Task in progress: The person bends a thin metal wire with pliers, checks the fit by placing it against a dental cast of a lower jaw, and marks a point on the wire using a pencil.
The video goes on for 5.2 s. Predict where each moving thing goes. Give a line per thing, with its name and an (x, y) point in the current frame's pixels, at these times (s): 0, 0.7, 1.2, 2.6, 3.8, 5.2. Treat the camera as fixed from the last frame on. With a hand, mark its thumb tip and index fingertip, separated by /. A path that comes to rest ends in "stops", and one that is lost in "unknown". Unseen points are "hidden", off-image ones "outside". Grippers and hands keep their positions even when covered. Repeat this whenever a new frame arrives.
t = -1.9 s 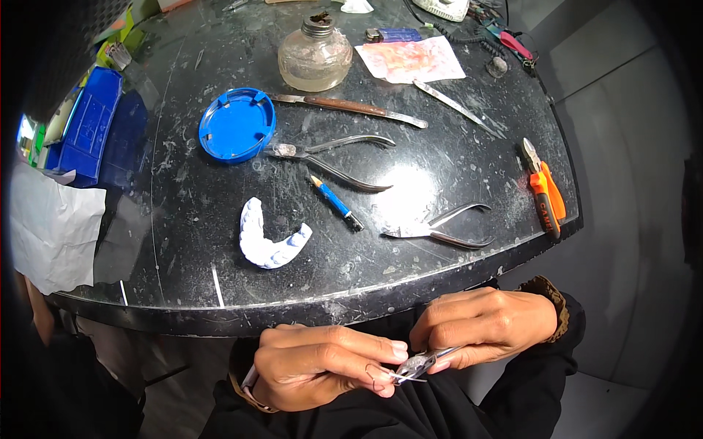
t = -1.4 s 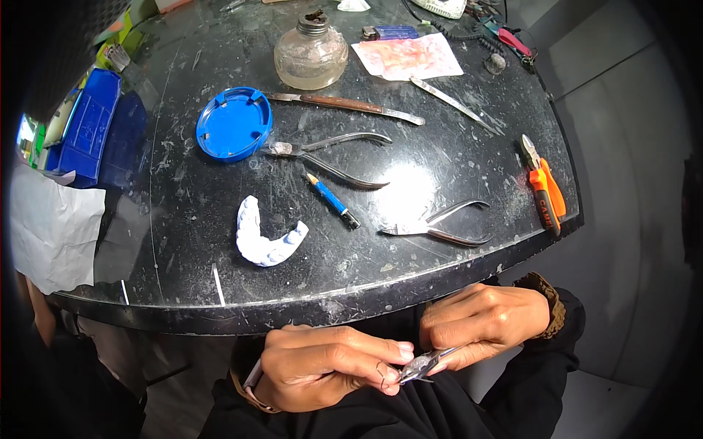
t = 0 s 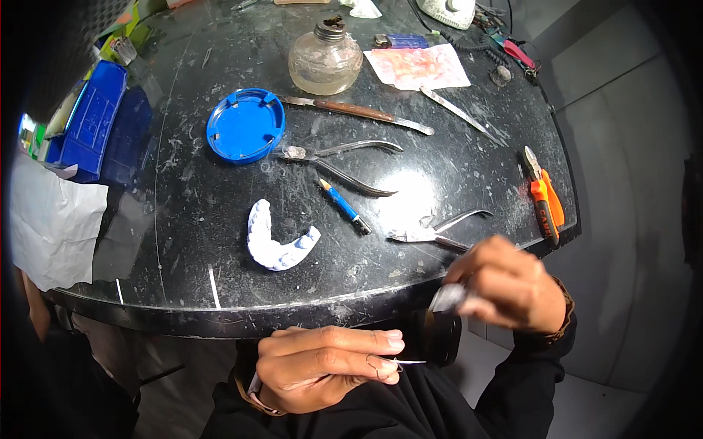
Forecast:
thin bent metal wire: (387, 363) (407, 326) (371, 320) (322, 315) hidden (324, 335)
small steel bending pliers: (461, 294) (490, 179) stops
pale blue lower-jaw dental cast: (275, 246) (275, 246) (275, 246) (319, 295) (372, 334) (331, 317)
left hand: (390, 371)/(387, 363) (396, 353)/(407, 338) (314, 264)/(247, 208) (311, 348)/(298, 243) (332, 367)/(380, 318) (298, 370)/(333, 265)
right hand: (465, 301)/(470, 285) (415, 359)/(408, 353) (375, 348)/(440, 302) (320, 341)/(374, 266) (380, 348)/(471, 150) (316, 367)/(517, 346)

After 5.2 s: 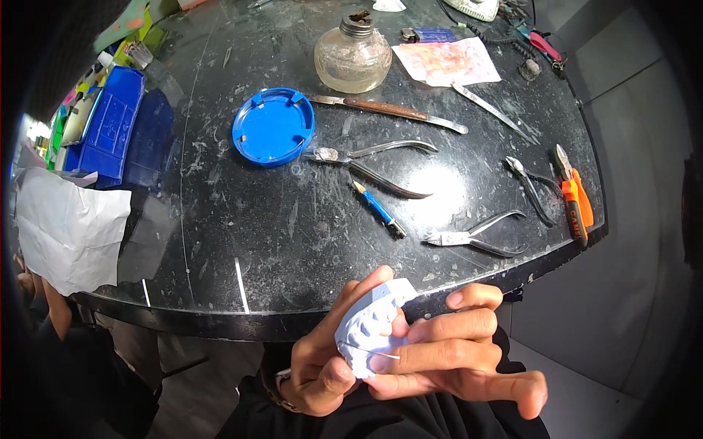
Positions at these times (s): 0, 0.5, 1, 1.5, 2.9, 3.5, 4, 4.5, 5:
thin bent metal wire: (365, 350) hidden hidden hidden (365, 359) (387, 349) (384, 339) (379, 340) (374, 342)
pale blue lower-jaw dental cast: (371, 329) (374, 342) (383, 343) (386, 335) (383, 348) (384, 341) (381, 331) (375, 332) (378, 342)
left hand: (336, 384)/(372, 272) (326, 340)/(398, 275) (353, 321)/(363, 257) (339, 327)/(369, 296) (376, 386)/(373, 355) (363, 370)/(341, 342) (358, 356)/(338, 332) (353, 360)/(335, 336) (370, 372)/(355, 349)
right hand: (351, 375)/(557, 370) (431, 345)/(551, 224) (395, 348)/(494, 160) (399, 335)/(544, 165) (408, 379)/(618, 251) (393, 387)/(589, 274) (396, 372)/(529, 268) (394, 353)/(422, 272) (397, 350)/(421, 319)

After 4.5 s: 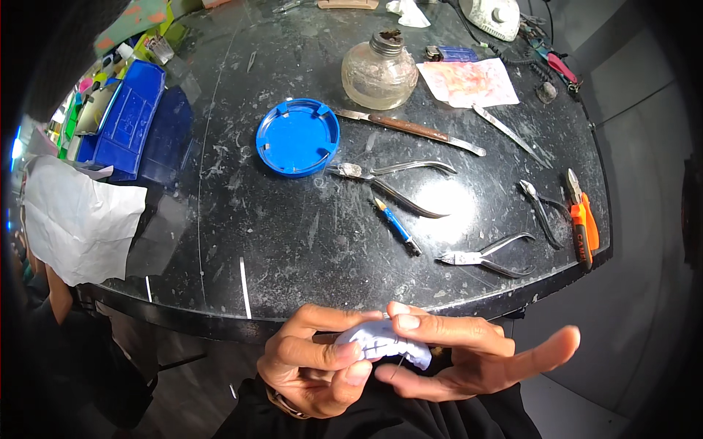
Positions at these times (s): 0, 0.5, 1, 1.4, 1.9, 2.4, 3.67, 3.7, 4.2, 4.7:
thin bent metal wire: (387, 349) (382, 351) (377, 352) (373, 355) (422, 382) (392, 375) (393, 385) (392, 384) (390, 375) (391, 336)
pale blue lower-jaw dental cast: (383, 341) (385, 351) (378, 347) (376, 346) (419, 371) (382, 349) (381, 358) (381, 357) (379, 350) (335, 276)
left hand: (361, 366)/(346, 344) (376, 378)/(364, 357) (349, 369)/(357, 309) (350, 374)/(364, 319) (390, 404)/(412, 307) (374, 409)/(370, 291) (375, 416)/(385, 319) (375, 415)/(382, 318) (378, 406)/(380, 307) (334, 300)/(304, 246)
right hand: (399, 361)/(431, 288) (402, 358)/(427, 331) (400, 357)/(418, 330) (397, 358)/(411, 339) (462, 363)/(624, 245) (419, 380)/(577, 303) (412, 376)/(593, 288) (411, 375)/(595, 287) (403, 375)/(608, 309) (401, 344)/(593, 294)

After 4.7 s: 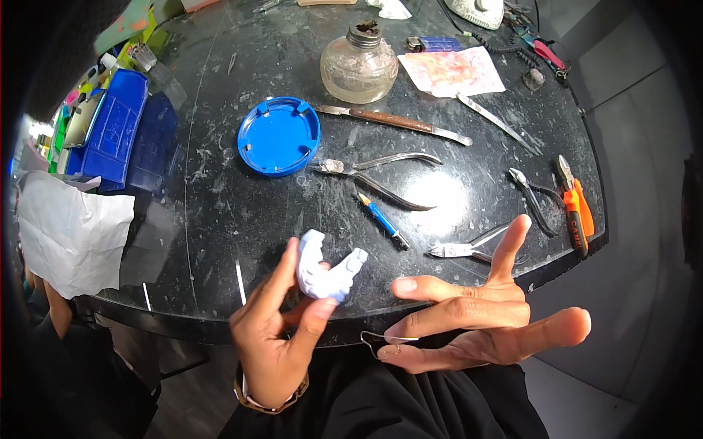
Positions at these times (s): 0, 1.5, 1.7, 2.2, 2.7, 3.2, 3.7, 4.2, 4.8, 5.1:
thin bent metal wire: (382, 338) (415, 374) (421, 379) (419, 383) (418, 400) (419, 408) (424, 400) (426, 398) (430, 402) (430, 404)
small steel bending pliers: (532, 194) (620, 201) (587, 232) (486, 378) (469, 383) stops
pale blue lower-jaw dental cast: (326, 274) (320, 259) stops
left hand: (326, 299)/(293, 245) (412, 396)/(413, 383) (419, 401)/(418, 386) (420, 401)/(416, 397) (411, 408)/(416, 404) (410, 407)/(418, 405) (404, 399)/(415, 396) (401, 394)/(418, 396) (406, 395)/(423, 395) (407, 396)/(422, 396)
right hand: (397, 344)/(599, 293) (629, 197)/(620, 202) (607, 244)/(575, 239) (482, 394)/(495, 369) (471, 393)/(479, 370) (466, 393)/(479, 373) (464, 389)/(484, 371) stops

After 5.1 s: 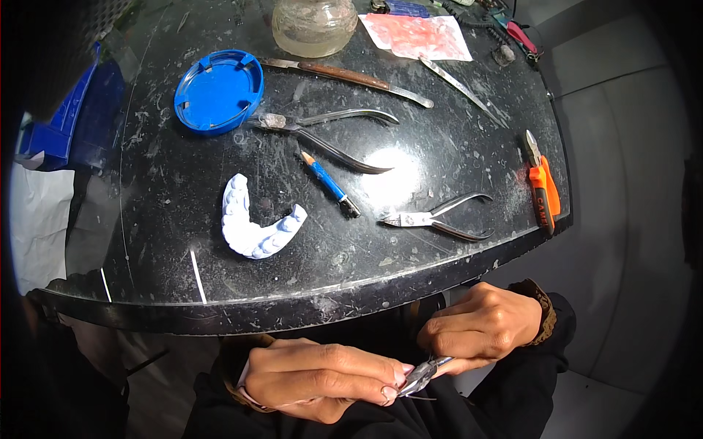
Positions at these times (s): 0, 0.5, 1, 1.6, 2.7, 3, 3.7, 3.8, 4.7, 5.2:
thin bent metal wire: (393, 392) (395, 391) (394, 381) (347, 320) (415, 337) (344, 335) hidden hidden (296, 301) (288, 293)
small steel bending pliers: (433, 365) (434, 364) (434, 359) (497, 157) stops
pale blue lower-jaw dental cast: (254, 229) (254, 229) (254, 229) (254, 229) (254, 229) (283, 251) (317, 277) (311, 272) (301, 288) (298, 283)
left hand: (367, 385)/(384, 385) (367, 384)/(376, 382) (372, 370)/(386, 373) (368, 339)/(367, 332) (287, 273)/(228, 216) (320, 277)/(244, 203) (293, 322)/(297, 226) (293, 320)/(298, 231) (290, 356)/(285, 235) (284, 337)/(289, 235)
right hand: (431, 368)/(446, 348) (430, 368)/(445, 348) (434, 362)/(445, 344) (527, 154)/(532, 156) (397, 360)/(410, 346) (364, 358)/(398, 329) (324, 337)/(437, 300) (319, 333)/(419, 287) (321, 341)/(416, 299) (318, 338)/(491, 209)

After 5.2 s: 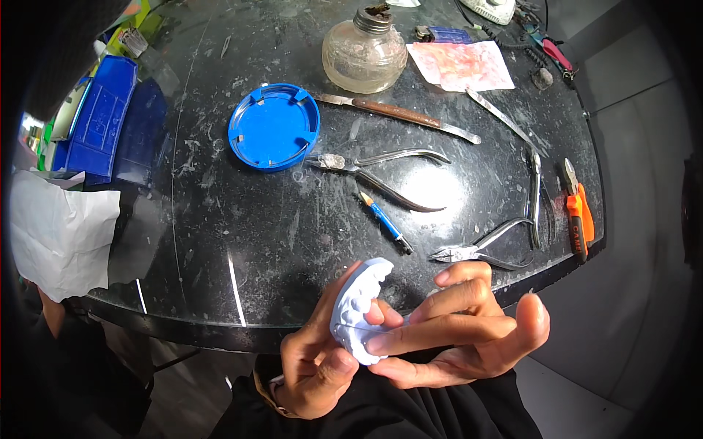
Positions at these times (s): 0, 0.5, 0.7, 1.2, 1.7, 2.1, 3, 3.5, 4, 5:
thin bent metal wire: (354, 328) (369, 348) (375, 354) (387, 369) (364, 372) (365, 373) (373, 382) (370, 372) (386, 383) (425, 396)
pale blue lower-jaw dental cast: (358, 315) (404, 358) (415, 366) (392, 354) (366, 349) (368, 349) (373, 355) (368, 348) (403, 379) (414, 403)
left hand: (345, 363)/(349, 269) (371, 382)/(414, 318) (374, 390)/(418, 323) (347, 400)/(391, 300) (337, 416)/(372, 298) (345, 403)/(363, 286) (362, 408)/(362, 302) (357, 409)/(362, 298) (362, 396)/(420, 342) (363, 386)/(418, 377)
right hand: (369, 361)/(532, 274) (421, 371)/(525, 190) (423, 370)/(521, 190) (409, 415)/(608, 316) (371, 393)/(549, 347) (358, 388)/(492, 344) (370, 381)/(525, 337) (393, 385)/(560, 319) (426, 386)/(560, 217) (424, 387)/(606, 304)

